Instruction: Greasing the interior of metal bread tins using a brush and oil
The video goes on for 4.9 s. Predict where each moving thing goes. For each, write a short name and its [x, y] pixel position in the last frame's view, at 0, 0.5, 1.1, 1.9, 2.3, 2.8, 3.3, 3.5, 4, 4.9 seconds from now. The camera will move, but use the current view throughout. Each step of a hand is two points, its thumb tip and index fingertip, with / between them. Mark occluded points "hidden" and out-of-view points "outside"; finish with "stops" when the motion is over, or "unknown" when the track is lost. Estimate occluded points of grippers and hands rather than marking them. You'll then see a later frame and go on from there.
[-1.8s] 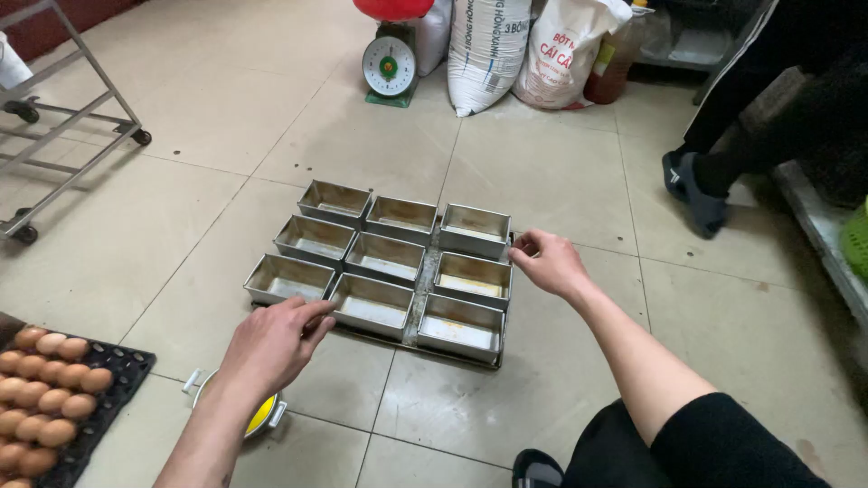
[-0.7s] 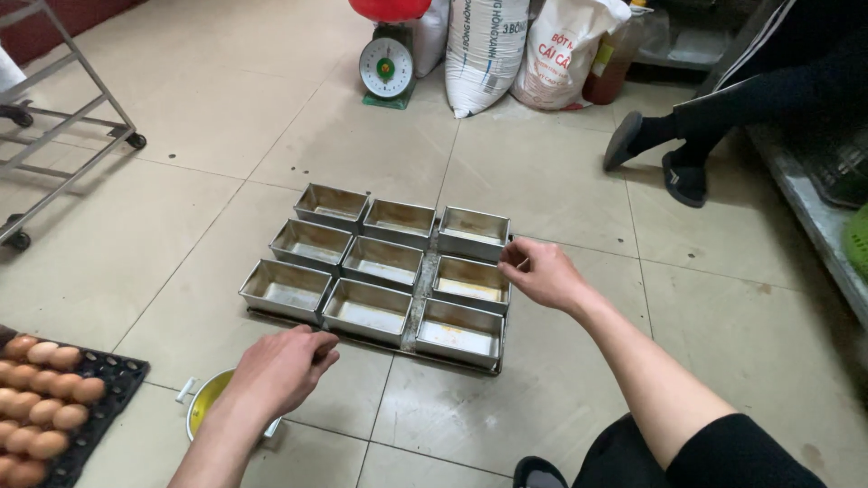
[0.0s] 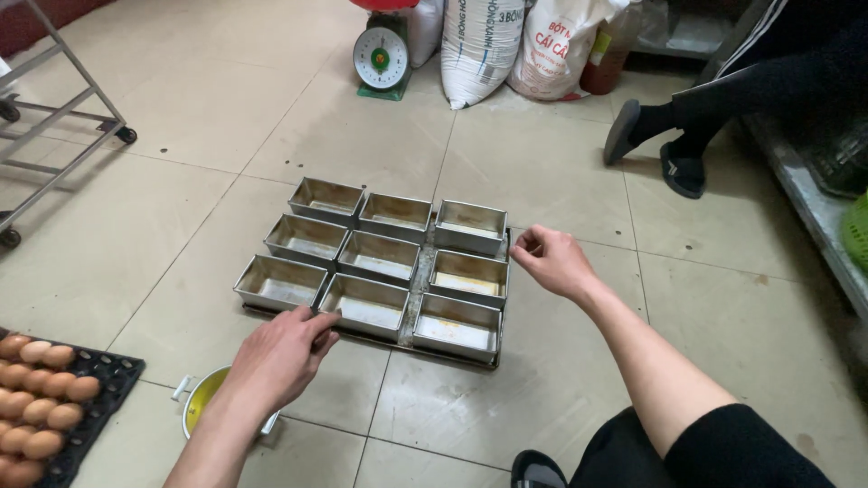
wooden-handled pastry brush: hidden hidden hidden [326, 335] [318, 335] [307, 334] [233, 326] [214, 339] [208, 290] [243, 404]
left hand: [333, 337]/[336, 324] [336, 345]/[336, 341] [338, 347]/[341, 335] [332, 346]/[335, 335] [325, 345]/[330, 331] [319, 341]/[322, 322] [256, 324]/[254, 304] [237, 335]/[242, 313] [229, 290]/[236, 276] [218, 423]/[208, 452]
right hand: [514, 250]/[520, 256] [503, 260]/[527, 270] [516, 255]/[523, 271] [527, 277]/[530, 270] [520, 286]/[522, 275] [520, 286]/[523, 273] [461, 293]/[460, 276] [473, 292]/[471, 266] [529, 263]/[529, 259] [497, 254]/[522, 211]

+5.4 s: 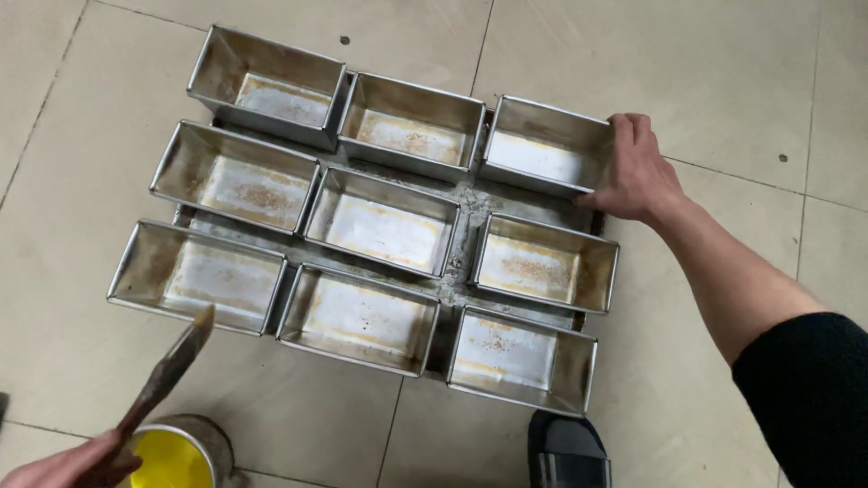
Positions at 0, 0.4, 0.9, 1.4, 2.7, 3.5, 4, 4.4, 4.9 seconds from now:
rectangular metal bread tin: [545, 148] [625, 150] outside outside [358, 479] [364, 472] [366, 473] [358, 479] outside
wooden-handled pastry brush: [160, 382] outside outside [164, 481] outside hidden hidden outside outside
left hand: outside/[121, 433] outside outside [163, 473]/[182, 459] outside outside outside outside outside
right hand: [577, 205]/[611, 123] [616, 191]/[720, 114] outside/[437, 387] outside/[455, 389] outside/[450, 382] outside/[461, 407] outside/[469, 406] outside/[473, 400] outside/[453, 426]

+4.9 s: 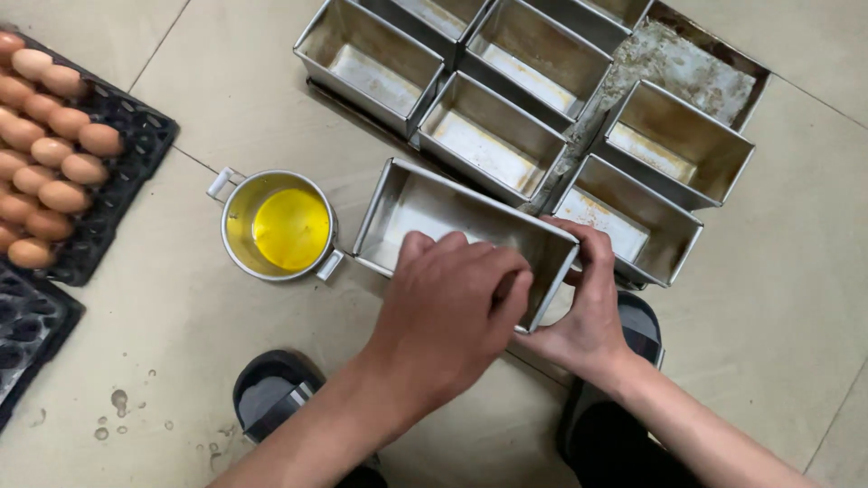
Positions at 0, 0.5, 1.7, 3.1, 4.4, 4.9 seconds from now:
rectangular metal bread tin: [465, 241] [453, 242] [467, 228] [470, 252] [462, 264] [467, 262]
wooden-handled pastry brush: [505, 289] [469, 294] [434, 261] [413, 233] [461, 303] [453, 286]
left hand: [525, 279]/[515, 292] [496, 283]/[500, 292] [463, 237]/[461, 236] [424, 272]/[426, 259] [482, 319]/[483, 313] [463, 285]/[473, 274]
right hand: [502, 311]/[560, 228] [491, 312]/[547, 223] [488, 306]/[569, 217] [490, 325]/[564, 237] [493, 330]/[555, 251] [500, 337]/[565, 253]

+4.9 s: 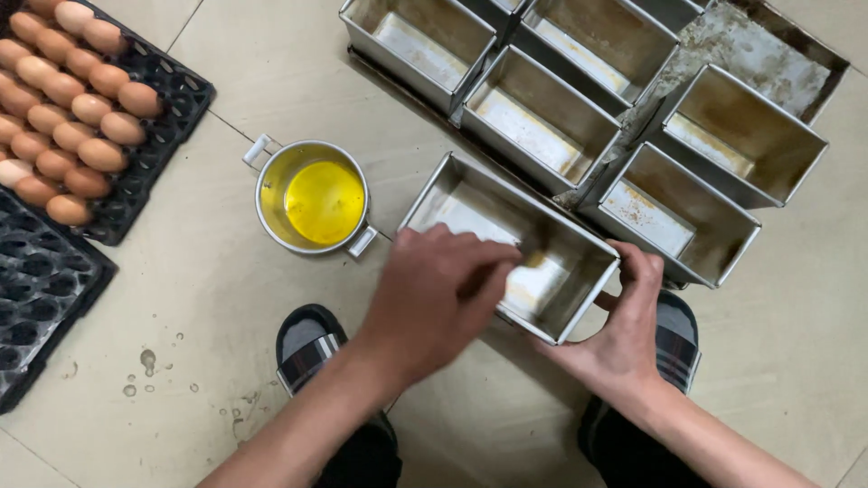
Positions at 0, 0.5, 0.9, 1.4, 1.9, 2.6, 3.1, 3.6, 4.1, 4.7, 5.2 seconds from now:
rectangular metal bread tin: [507, 248] [506, 254] [507, 252] [505, 248] [519, 234] [516, 219] [510, 240] [513, 247] [515, 250] [497, 259] [504, 256]
wooden-handled pastry brush: [499, 271] [465, 254] [445, 251] [507, 305] [478, 220] [573, 304] [551, 292] [449, 223] [507, 277] [526, 294] [290, 212]
left hand: [511, 270]/[520, 260] [482, 231]/[484, 237] [461, 221]/[462, 224] [544, 301]/[546, 304] [489, 236]/[481, 259] [595, 291]/[580, 297] [568, 274]/[544, 291] [467, 254]/[466, 266] [524, 293]/[526, 269] [543, 327]/[547, 304] [281, 188]/[292, 190]
right hand: [535, 327]/[615, 245] [526, 333]/[603, 246] [527, 331]/[603, 244] [540, 314]/[616, 244] [536, 324]/[631, 244] [561, 301]/[628, 246] [537, 326]/[623, 249] [542, 330]/[622, 250] [540, 329]/[628, 251] [538, 323]/[602, 254] [530, 333]/[606, 247]

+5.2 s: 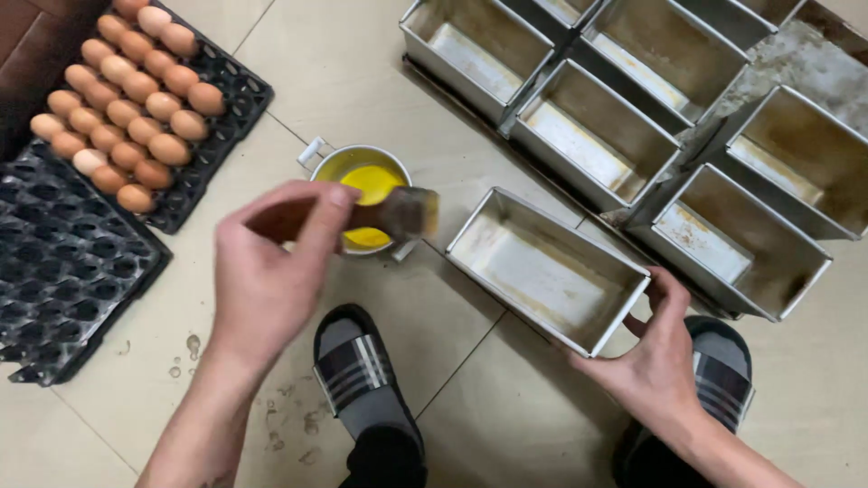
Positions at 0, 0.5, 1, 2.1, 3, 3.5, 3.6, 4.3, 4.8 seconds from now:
rectangular metal bread tin: [547, 272] [541, 277] [545, 275] [544, 292] [560, 296] [544, 299] [546, 311] [542, 309] [552, 296]
wooden-handled pastry brush: [350, 217] [360, 201] [311, 188] [464, 279] [476, 271] [523, 317] [502, 296] [496, 304] [480, 282]
left hand: [344, 194]/[353, 196] [369, 189]/[373, 196] [311, 174]/[322, 177] [493, 257]/[484, 285] [497, 256]/[483, 276] [544, 308]/[528, 315] [522, 296]/[505, 291] [513, 294]/[505, 309] [502, 270]/[493, 292]
right hand: [569, 353]/[656, 271] [555, 348]/[638, 268] [562, 345]/[645, 269] [562, 372]/[628, 240] [583, 375]/[642, 245] [574, 378]/[626, 243] [576, 390]/[608, 253] [584, 396]/[604, 250] [593, 388]/[622, 249]

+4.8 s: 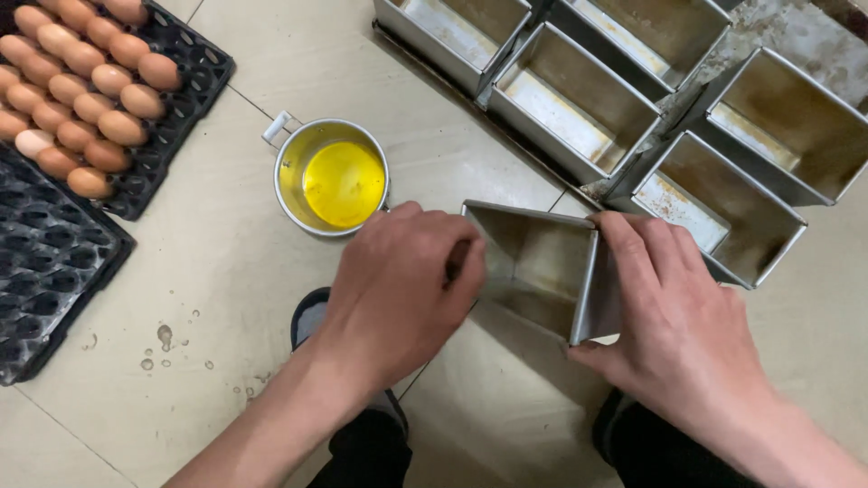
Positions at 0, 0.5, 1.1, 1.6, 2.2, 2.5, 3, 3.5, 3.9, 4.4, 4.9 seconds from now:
rectangular metal bread tin: [532, 274] [521, 275] [518, 261] [536, 248] [542, 246] [551, 241] [539, 247] [530, 273] [555, 245] [587, 222] [840, 210]
wooden-handled pastry brush: [456, 262] [464, 286] [464, 272] [472, 245] [459, 232] [448, 223] [490, 264] [474, 259] [364, 191] [297, 160] [216, 140]
left hand: [478, 248]/[470, 271] [479, 295]/[468, 292] [488, 274]/[469, 279] [497, 226]/[474, 262] [482, 209]/[451, 258] [469, 202]/[438, 253] [517, 238]/[491, 267] [494, 238]/[476, 262] [385, 165]/[396, 175] [301, 148]/[312, 135] [248, 164]/[247, 112]
right hand: [574, 364]/[601, 222] [576, 365]/[578, 230] [567, 351]/[589, 214] [567, 344]/[618, 197] [568, 341]/[626, 199] [572, 333]/[652, 192] [566, 335]/[643, 202] [558, 358]/[623, 219] [578, 325]/[660, 210] [598, 309]/[713, 207] [809, 322]/outside

